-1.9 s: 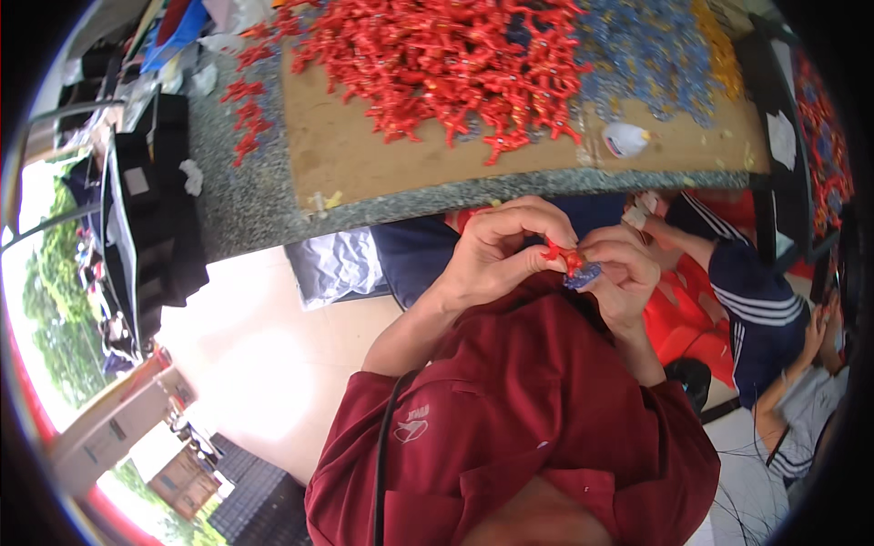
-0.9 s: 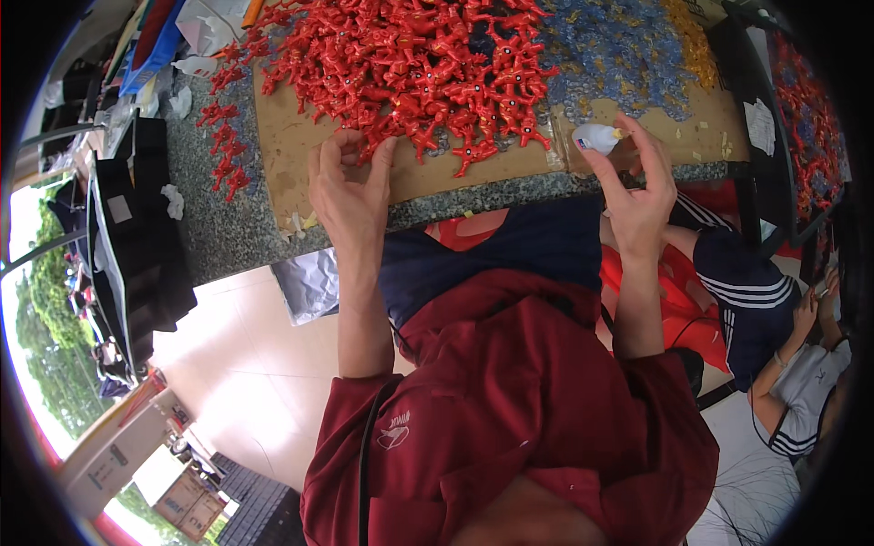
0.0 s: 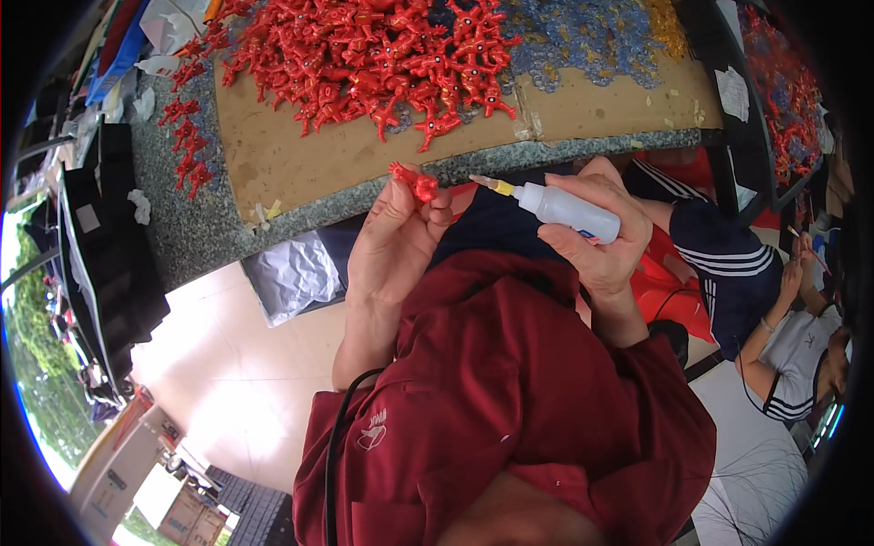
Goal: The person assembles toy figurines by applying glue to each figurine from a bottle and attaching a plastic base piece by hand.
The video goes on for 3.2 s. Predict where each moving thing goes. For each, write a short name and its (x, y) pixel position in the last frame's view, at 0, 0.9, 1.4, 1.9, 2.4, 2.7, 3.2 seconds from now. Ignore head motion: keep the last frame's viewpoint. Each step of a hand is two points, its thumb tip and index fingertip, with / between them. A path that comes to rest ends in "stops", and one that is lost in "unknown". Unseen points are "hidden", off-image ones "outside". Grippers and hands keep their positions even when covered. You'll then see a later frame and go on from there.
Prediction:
white glue bottle: (567, 212) (540, 215) (570, 209) (567, 106) stops
red toy figurine: (415, 183) (434, 181) (441, 180) (442, 190) (462, 192) (514, 196) (499, 199)
translucent blue plastic base: hidden hidden hidden hidden (598, 79) (575, 161) (536, 190)
left hand: (392, 188)/(414, 169) (416, 183)/(436, 167) (424, 179)/(447, 165) (428, 195)/(437, 176) (451, 197)/(462, 179) (501, 199)/(515, 181) (492, 206)/(497, 186)
right hand: (536, 226)/(555, 173) (517, 235)/(530, 184) (540, 226)/(555, 178) (549, 122)/(569, 98) (611, 94)/(616, 79) (589, 171)/(595, 155) (544, 206)/(556, 179)

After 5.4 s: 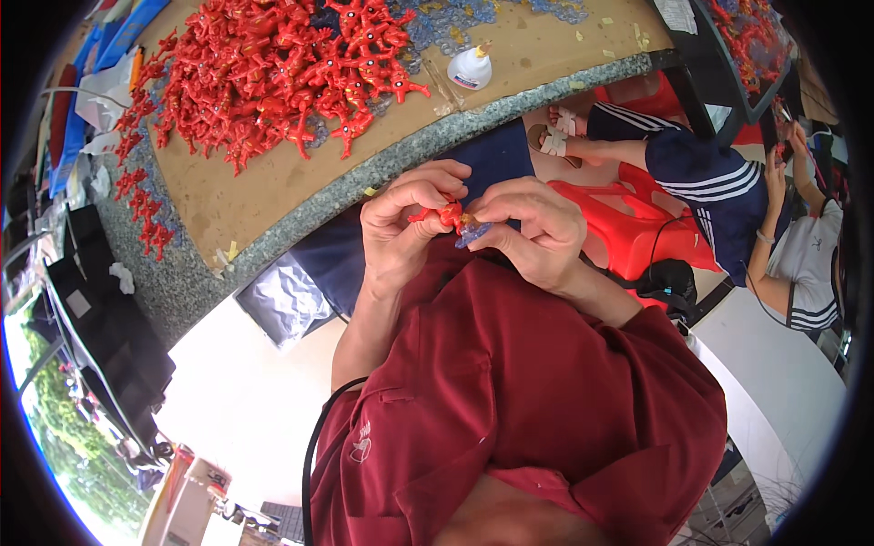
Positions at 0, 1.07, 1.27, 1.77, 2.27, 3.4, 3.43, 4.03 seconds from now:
white glue bottle: (470, 70) (470, 70) (470, 70) (470, 70) (470, 70) (470, 70) (470, 70) (490, 72)
red toy figurine: (440, 214) (438, 219) (437, 215) (451, 223) (452, 222) (151, 254) stops
left hand: (451, 226)/(445, 208) (449, 233)/(447, 212) (449, 230)/(448, 209) (470, 226)/(461, 209) (452, 228)/(448, 206) (241, 192)/(221, 182) (262, 172)/(235, 169) (286, 162)/(262, 149)
right hand: (468, 239)/(480, 209) (464, 244)/(474, 219) (464, 243)/(473, 215) (472, 244)/(485, 219) (474, 241)/(479, 212) (510, 105)/(528, 68) (501, 99)/(519, 61) (482, 84)/(493, 54)

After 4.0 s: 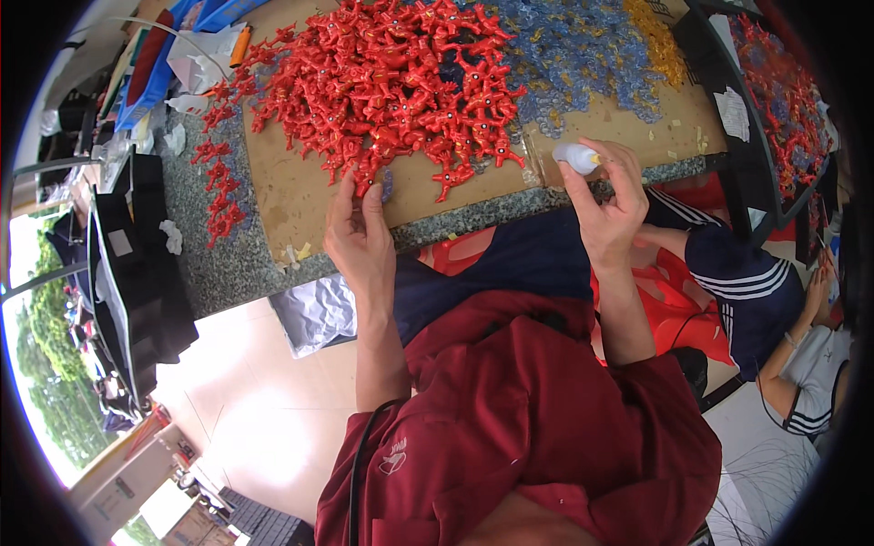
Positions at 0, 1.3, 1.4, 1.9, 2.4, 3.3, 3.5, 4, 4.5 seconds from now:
white glue bottle: (576, 158) (568, 249) (565, 257) (552, 258) (556, 261) (564, 152) stops
red toy figurine: (365, 173) (462, 237) (465, 237) (466, 234) (474, 238) (478, 239) (474, 236) (483, 240) (539, 245)
translucent blue plastic base: hidden hidden hidden hidden hidden hidden hidden (589, 95) (563, 227)
left hand: (379, 187)/(359, 168) (438, 234)/(478, 218) (441, 233)/(480, 215) (442, 232)/(481, 212) (452, 236)/(490, 216) (460, 239)/(481, 224) (458, 236)/(478, 221) (466, 238)/(487, 223) (519, 238)/(546, 230)
right hand: (566, 165)/(582, 142) (541, 257)/(562, 209) (539, 265)/(560, 221) (529, 270)/(546, 228) (533, 273)/(547, 234) (557, 167)/(570, 140) (597, 142)/(603, 122) (586, 98)/(590, 78) (568, 241)/(568, 217)

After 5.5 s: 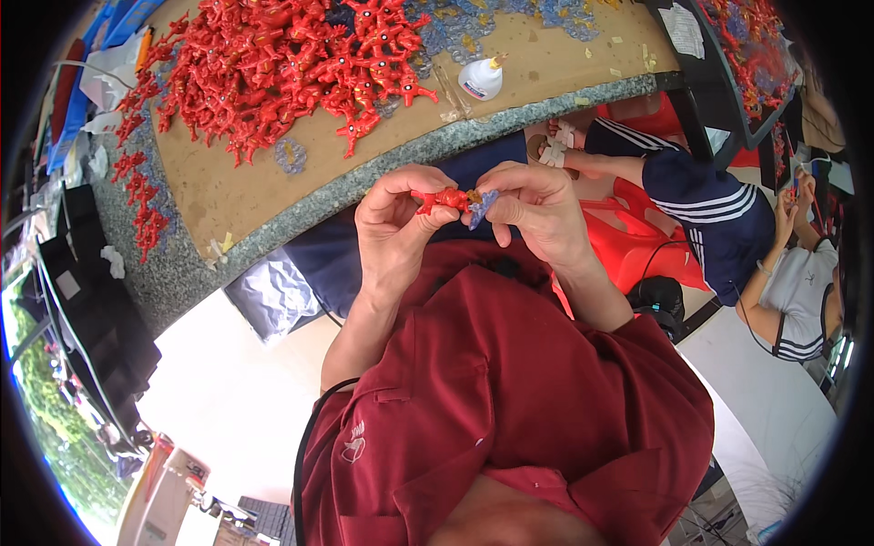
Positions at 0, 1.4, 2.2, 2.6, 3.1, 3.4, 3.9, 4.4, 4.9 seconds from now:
white glue bottle: (481, 79) (481, 79) (481, 79) (481, 79) (481, 79) (483, 78) (531, 94) (455, 154) (504, 177)
red toy figurine: (444, 201) (435, 222) (429, 220) (162, 271) (156, 252) stops
translucent blue plastic base: (482, 207) (464, 237) (468, 232) (174, 258) hidden hidden hidden hidden hidden
red toy figurine: hidden hidden hidden hidden hidden hidden (236, 132) (405, 180) (396, 190)
left hand: (455, 214)/(436, 187) (445, 241)/(436, 213) (438, 232)/(427, 200) (179, 251)/(164, 254) (264, 181)/(246, 175) (299, 158)/(276, 149) (240, 132)/(229, 121) (397, 197)/(393, 173) (374, 194)/(404, 168)
right hand: (491, 207)/(478, 188) (465, 241)/(470, 216) (465, 240)/(463, 208) (526, 164)/(526, 138) (530, 116)/(544, 85) (475, 91)/(489, 51) (504, 96)/(516, 71) (421, 174)/(422, 135) (484, 188)/(495, 141)

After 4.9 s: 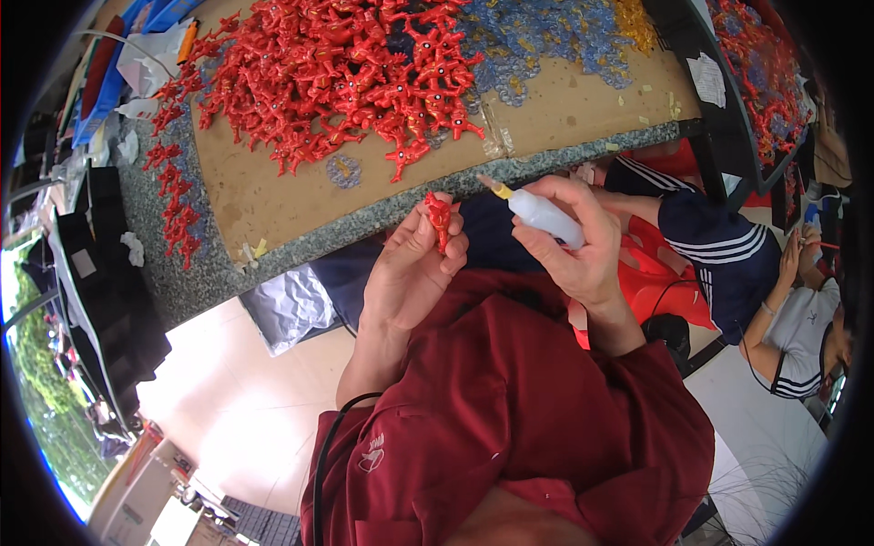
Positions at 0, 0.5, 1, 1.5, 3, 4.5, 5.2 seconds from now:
white glue bottle: (544, 217) (526, 237) (529, 236) (533, 238) (519, 117) stops
red toy figurine: (438, 218) (426, 213) (430, 214) (440, 215) (479, 218) (500, 233) (507, 236)
translucent blue plastic base: hidden hidden hidden hidden (570, 136) (527, 241) (525, 246)
left hand: (419, 220)/(447, 198) (405, 215)/(436, 195) (410, 215)/(438, 193) (421, 216)/(449, 194) (458, 215)/(480, 201) (497, 237)/(497, 223) (505, 237)/(508, 221)
right hand: (523, 225)/(535, 182) (500, 254)/(515, 206) (503, 253)/(517, 206) (510, 253)/(521, 208) (576, 150)/(581, 133) (540, 241)/(534, 221) (525, 253)/(529, 231)

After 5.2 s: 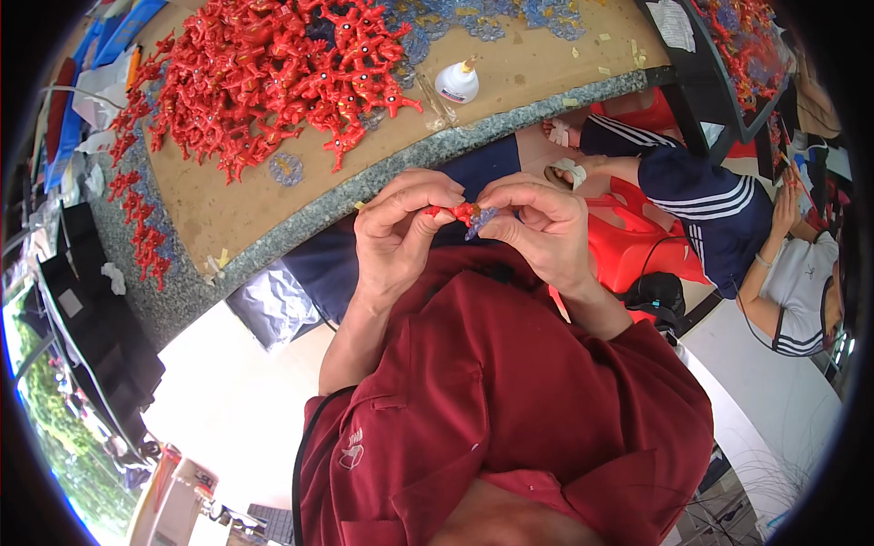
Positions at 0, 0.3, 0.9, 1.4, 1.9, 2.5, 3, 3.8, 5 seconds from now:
white glue bottle: (457, 83) (457, 83) (457, 83) (457, 83) (457, 83) (457, 83) (479, 82) (435, 194) (479, 220)
red toy figurine: (456, 213) (436, 220) (431, 233) (435, 241) (432, 248) (164, 217) stops
translucent blue plastic base: (481, 221) (467, 234) (464, 251) (462, 261) (464, 263) (174, 211) stops
red toy figurine: hidden hidden hidden hidden hidden hidden (236, 168) (403, 221) (387, 199)
left hand: (457, 214)/(458, 197) (441, 235)/(439, 210) (438, 250)/(438, 230) (447, 250)/(445, 240) (441, 247)/(440, 237) (179, 207)/(157, 204) (254, 163)/(226, 165) (371, 214)/(410, 209) (361, 205)/(393, 177)
right hand: (482, 228)/(483, 205) (464, 247)/(471, 213) (460, 265)/(469, 232) (460, 269)/(471, 239) (457, 269)/(462, 236) (505, 145)/(511, 116) (468, 94)/(483, 60) (421, 217)/(404, 171) (455, 239)/(459, 187)

